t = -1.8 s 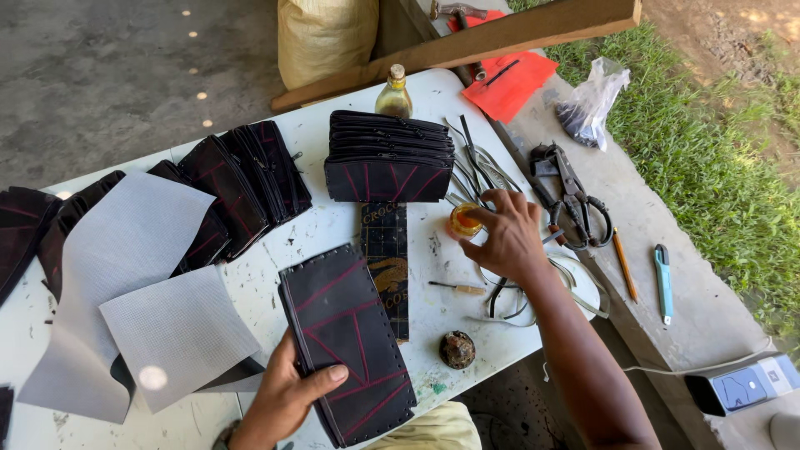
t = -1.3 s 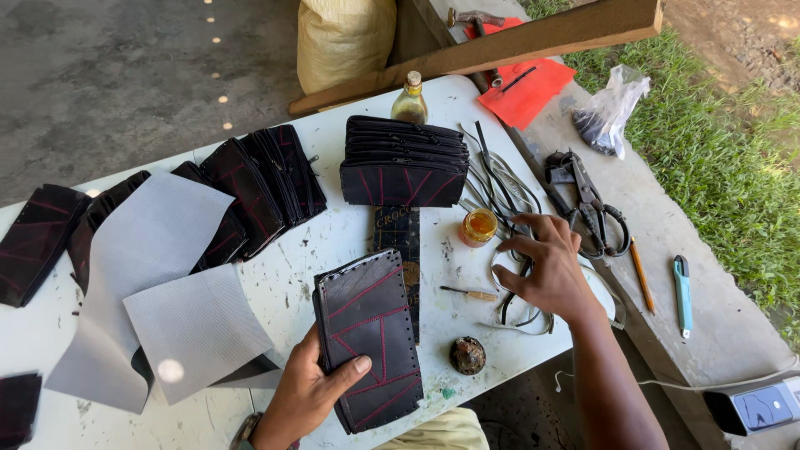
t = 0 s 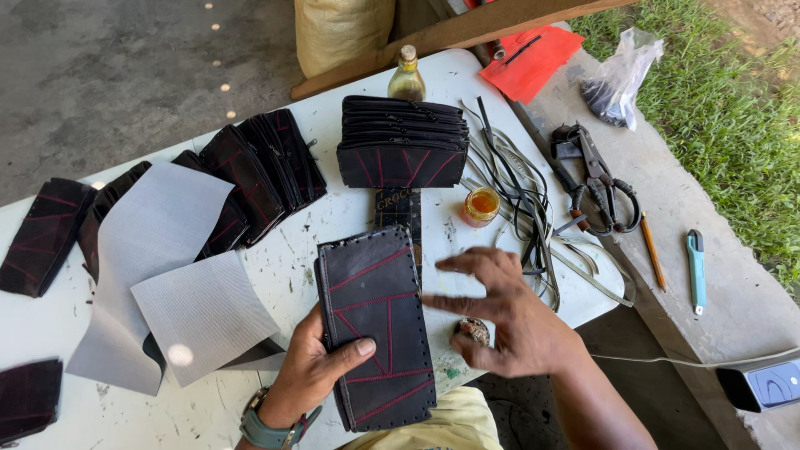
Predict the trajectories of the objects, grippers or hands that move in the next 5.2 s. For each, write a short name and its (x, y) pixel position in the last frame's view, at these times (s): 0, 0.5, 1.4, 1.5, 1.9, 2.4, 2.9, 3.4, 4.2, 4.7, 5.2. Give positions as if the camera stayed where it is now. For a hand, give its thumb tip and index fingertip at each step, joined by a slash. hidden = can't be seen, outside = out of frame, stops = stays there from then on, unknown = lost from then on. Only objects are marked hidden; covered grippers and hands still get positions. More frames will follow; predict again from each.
black wallet with red stitching: (376, 328) (366, 316) (326, 272) (326, 271) (321, 265) (310, 259) (311, 255) (309, 249) (332, 284) (393, 196) (410, 175)
left hand: (369, 343)/(369, 299) (362, 330)/(358, 287) (344, 302)/(320, 267) (341, 298)/(317, 261) (339, 297)/(308, 254) (335, 291)/(296, 252) (335, 282)/(294, 245) (336, 271)/(290, 235) (322, 298)/(321, 262) (378, 187)/(379, 178) (401, 169)/(404, 161)
right hand: (456, 349)/(426, 308) (448, 360)/(413, 307) (492, 222)/(487, 204) (488, 225)/(485, 205) (455, 338)/(420, 288) (445, 368)/(415, 311) (425, 351)/(403, 300) (424, 350)/(401, 314) (449, 291)/(442, 248) (522, 282)/(563, 233) (493, 292)/(515, 235)

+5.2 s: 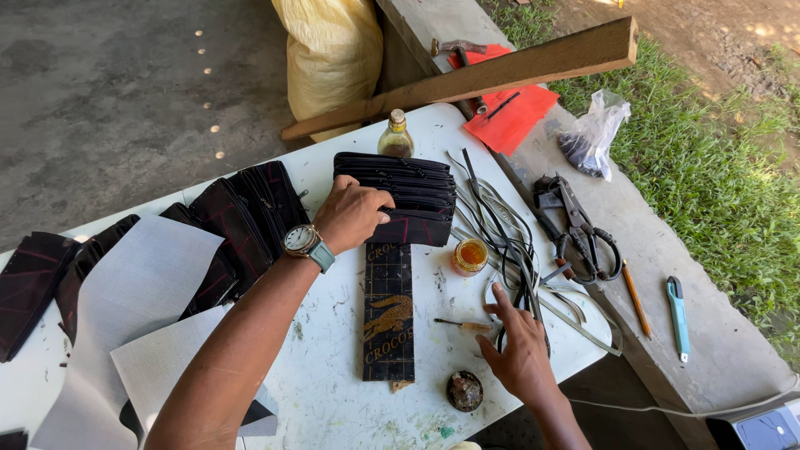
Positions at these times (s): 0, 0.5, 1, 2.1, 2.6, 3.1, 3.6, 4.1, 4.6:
black wallet with red stitching: (230, 230) (230, 230) (217, 220) (353, 391) (386, 413) (379, 421) (359, 399) (363, 406) (370, 433)
small wooden-handled awl: (465, 325) (471, 323) (498, 274) (534, 278) (453, 371) (460, 381) (459, 406) (446, 401) (429, 392)
left hand: (386, 220)/(389, 211) (325, 188)/(322, 174) (249, 254)/(257, 253) (347, 350)/(344, 318) (385, 367)/(386, 334) (380, 378)/(380, 351) (362, 387)/(364, 365) (366, 391)/(369, 365) (367, 388)/(369, 359)
right hand: (482, 340)/(500, 283) (485, 332)/(489, 283) (520, 283)/(544, 236) (548, 284)/(584, 234) (470, 364)/(502, 297) (484, 371)/(508, 306) (487, 396)/(494, 347) (480, 396)/(486, 357) (455, 382)/(477, 344)

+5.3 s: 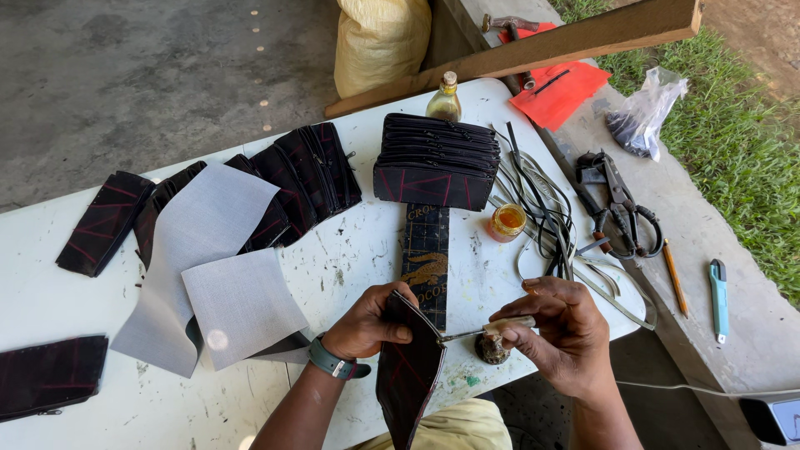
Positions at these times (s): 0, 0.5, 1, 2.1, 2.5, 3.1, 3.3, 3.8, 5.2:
black wallet with red stitching: (409, 369) (403, 371) (402, 370) (406, 322) (407, 308) (406, 296) (405, 300) (394, 299) (385, 284)
small wooden-handled awl: (486, 329) (488, 326) (476, 335) (510, 311) (480, 304) (491, 322) (485, 306) (544, 241) (485, 297)
left hand: (410, 335)/(412, 314) (404, 340)/(408, 317) (403, 342)/(408, 317) (405, 314)/(393, 302) (407, 298)/(395, 291) (401, 298)/(393, 289) (402, 297)/(393, 291) (385, 299)/(377, 291) (393, 314)/(396, 290)
right hand: (510, 330)/(528, 284) (512, 332)/(529, 291) (502, 341)/(530, 308) (529, 329)/(561, 304) (485, 323)/(505, 319) (491, 333)/(509, 318) (490, 327)/(536, 314) (544, 243)/(579, 225) (498, 311)/(533, 280)

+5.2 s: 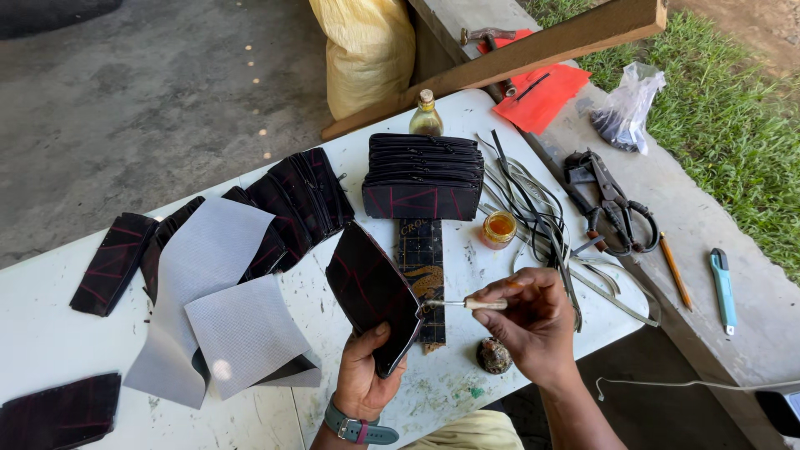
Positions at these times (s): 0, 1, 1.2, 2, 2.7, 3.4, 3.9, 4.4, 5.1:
black wallet with red stitching: (374, 297) (355, 312) (351, 308) (371, 288) (348, 290) (347, 292) (368, 287) (385, 301) (385, 304)
small wooden-handled awl: (466, 304) (516, 218) (523, 230) (472, 352) (522, 252) (531, 245) (473, 335) (459, 317) (457, 337)
left hand: (383, 327)/(386, 302) (365, 346)/(369, 317) (364, 335)/(366, 313) (390, 337)/(389, 300) (367, 336)/(369, 297) (375, 335)/(370, 302) (393, 334)/(391, 299) (391, 333)/(394, 312) (387, 335)/(396, 322)
right hand: (481, 317)/(512, 283) (511, 221)/(524, 200) (537, 234)/(558, 212) (503, 348)/(530, 317) (546, 256)/(574, 244) (540, 255)/(564, 243) (501, 339)/(526, 316) (483, 330)/(511, 315) (484, 340)/(518, 324)

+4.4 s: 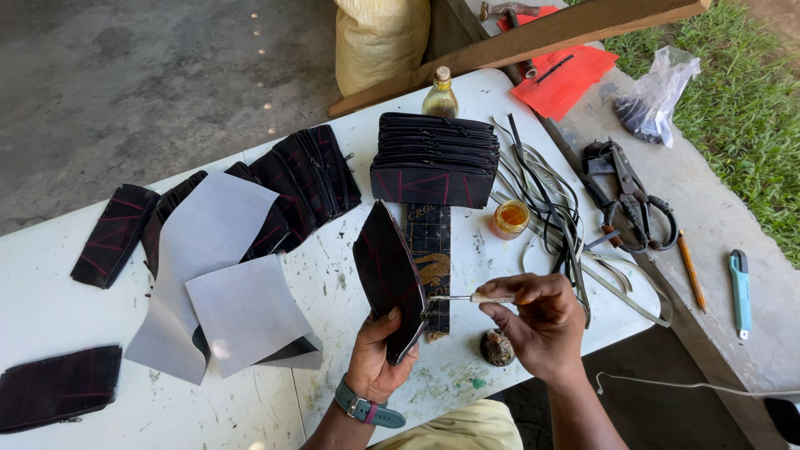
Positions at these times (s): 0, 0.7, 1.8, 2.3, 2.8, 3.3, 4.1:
black wallet with red stitching: (390, 280) (390, 282) (349, 283) (331, 300) (342, 310) (362, 301) (411, 291)
small wooden-handled awl: (474, 297) (474, 318) (487, 277) (494, 279) stops
left hand: (395, 312)/(399, 291) (391, 314)/(400, 302) (356, 329)/(354, 287) (352, 343)/(345, 304) (346, 322)/(341, 300) (370, 304)/(368, 293) (402, 299)/(408, 267)
right hand: (491, 313)/(522, 299) (493, 323)/(529, 309) (501, 285)/(518, 272) (510, 276)/(523, 241) (504, 243)/(514, 218) (515, 244)/(522, 212) (458, 352)/(451, 275)

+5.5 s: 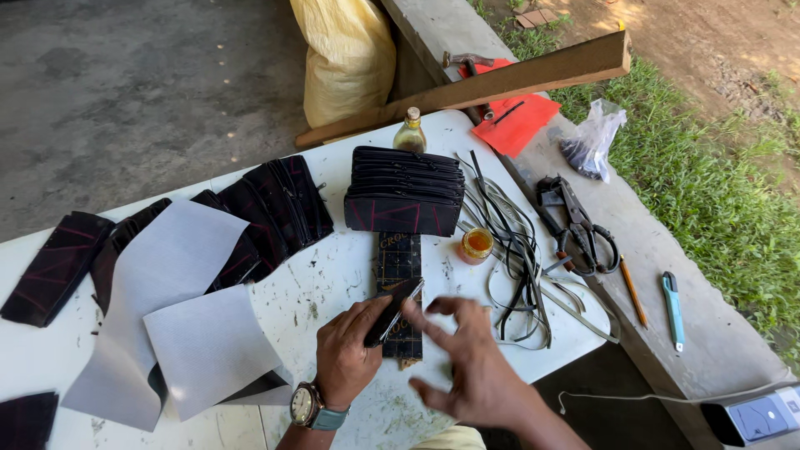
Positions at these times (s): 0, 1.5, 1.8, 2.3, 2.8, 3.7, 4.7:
black wallet with red stitching: (391, 314) (385, 329) (385, 329) (391, 323) (379, 330) (378, 342) (384, 350)
left hand: (377, 325)/(384, 293) (374, 335)/(377, 309) (374, 338)/(378, 310) (373, 338)/(380, 306) (368, 338)/(366, 316) (377, 331)/(384, 295) (386, 334)/(393, 300)
right hand: (419, 389)/(410, 307) (444, 348)/(419, 311) (431, 366)/(442, 287) (431, 390)/(402, 354) (485, 287)/(477, 253) (495, 306)/(488, 263) (438, 396)/(419, 344)

